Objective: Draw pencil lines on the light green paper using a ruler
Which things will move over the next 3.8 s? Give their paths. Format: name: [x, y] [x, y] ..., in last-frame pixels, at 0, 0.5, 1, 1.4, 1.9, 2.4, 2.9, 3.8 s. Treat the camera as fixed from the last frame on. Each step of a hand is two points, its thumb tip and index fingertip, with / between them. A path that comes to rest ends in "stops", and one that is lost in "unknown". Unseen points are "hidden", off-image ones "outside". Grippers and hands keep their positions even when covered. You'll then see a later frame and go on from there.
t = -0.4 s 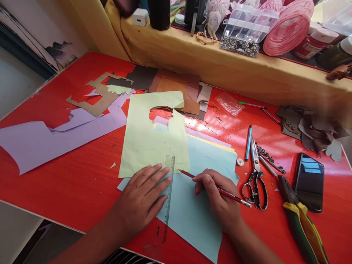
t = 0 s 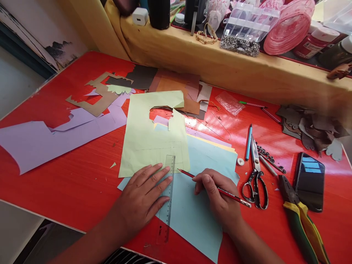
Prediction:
right hand: [202, 173]/[192, 184] [202, 174]/[191, 185] [202, 173]/[191, 184] [201, 174]/[191, 185] [198, 177]/[189, 182] stops

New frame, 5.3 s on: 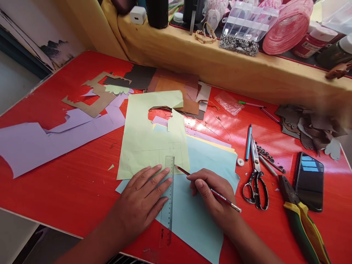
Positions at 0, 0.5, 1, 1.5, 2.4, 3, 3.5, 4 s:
clear plastic ruler: [168, 198] [168, 200] [168, 200] [168, 201] [168, 201] [166, 201] [167, 202] [176, 203]
red pencil: [208, 188] [208, 188] [208, 189] [210, 192] [211, 193] [216, 190] [221, 189] [220, 189]
left hand: [163, 193]/[174, 180] [162, 193]/[174, 181] [163, 194]/[174, 181] [163, 194]/[174, 181] [163, 193]/[174, 180] [161, 192]/[170, 181] [162, 193]/[171, 181] [170, 203]/[176, 182]
right hand: [196, 179]/[187, 182] [195, 178]/[186, 184] [195, 178]/[186, 186] [197, 179]/[188, 191] [199, 180]/[189, 192] [207, 175]/[193, 184] [212, 174]/[198, 184] [212, 173]/[198, 183]

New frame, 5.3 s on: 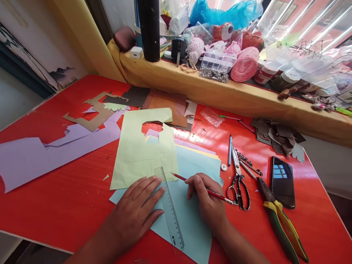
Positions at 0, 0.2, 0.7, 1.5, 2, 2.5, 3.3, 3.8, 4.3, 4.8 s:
red pencil: [202, 188] [202, 188] [201, 189] [200, 188] [200, 189] [198, 189] [199, 189] [199, 190] [198, 190] [195, 190]
right hand: [194, 175]/[185, 186] [194, 175]/[184, 186] [193, 176]/[183, 187] [190, 176]/[181, 187] [189, 176]/[181, 187] [188, 176]/[180, 188] [189, 177]/[181, 188] [188, 178]/[181, 188] [186, 178]/[179, 188] [184, 183]/[176, 186]

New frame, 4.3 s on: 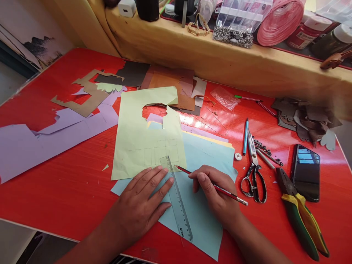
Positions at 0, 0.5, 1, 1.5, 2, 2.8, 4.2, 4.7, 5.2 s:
clear plastic ruler: [176, 199] [176, 199] [176, 199] [176, 200] [176, 199] [176, 199] [173, 200] [169, 198] [167, 197]
red pencil: [211, 185] [207, 185] [206, 185] [206, 185] [205, 184] [211, 188] [219, 184] stops
right hand: [197, 171]/[188, 181] [195, 177]/[185, 180] [193, 176]/[184, 179] [193, 176]/[183, 180] [191, 177]/[182, 180] [196, 174]/[188, 187] [209, 168]/[196, 181] [206, 168]/[195, 181] [206, 168]/[195, 181]

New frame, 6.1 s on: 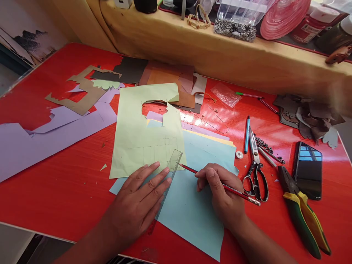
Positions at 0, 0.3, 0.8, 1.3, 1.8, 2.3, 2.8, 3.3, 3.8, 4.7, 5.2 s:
clear plastic ruler: [164, 189] [163, 189] [163, 189] [164, 189] [163, 190] [165, 192] [164, 194] [164, 200] [165, 200] [164, 198] [163, 195]
left hand: [156, 193]/[174, 179] [156, 191]/[172, 180] [156, 192]/[172, 180] [158, 191]/[172, 181] [158, 191]/[172, 181] [159, 193]/[174, 181] [158, 193]/[175, 182] [161, 196]/[174, 182] stops
right hand: [206, 168]/[195, 180] [207, 167]/[195, 180] [206, 168]/[195, 181] [205, 168]/[194, 181] [205, 169]/[194, 182] [206, 168]/[194, 184] [206, 171]/[193, 185] [211, 170]/[197, 181] [212, 173]/[196, 181] [208, 171]/[195, 182] [207, 170]/[195, 181]

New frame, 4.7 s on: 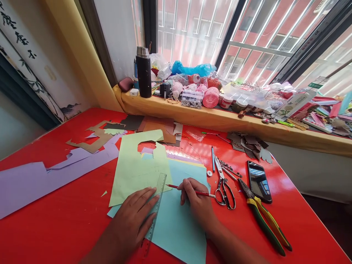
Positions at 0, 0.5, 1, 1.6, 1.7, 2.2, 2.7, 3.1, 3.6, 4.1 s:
left hand: [153, 212]/[162, 196] [152, 211]/[161, 198] [149, 211]/[162, 200] [149, 210]/[160, 197] [149, 207]/[157, 192] [153, 208]/[156, 190] [151, 214]/[163, 205] [150, 213]/[163, 201] stops

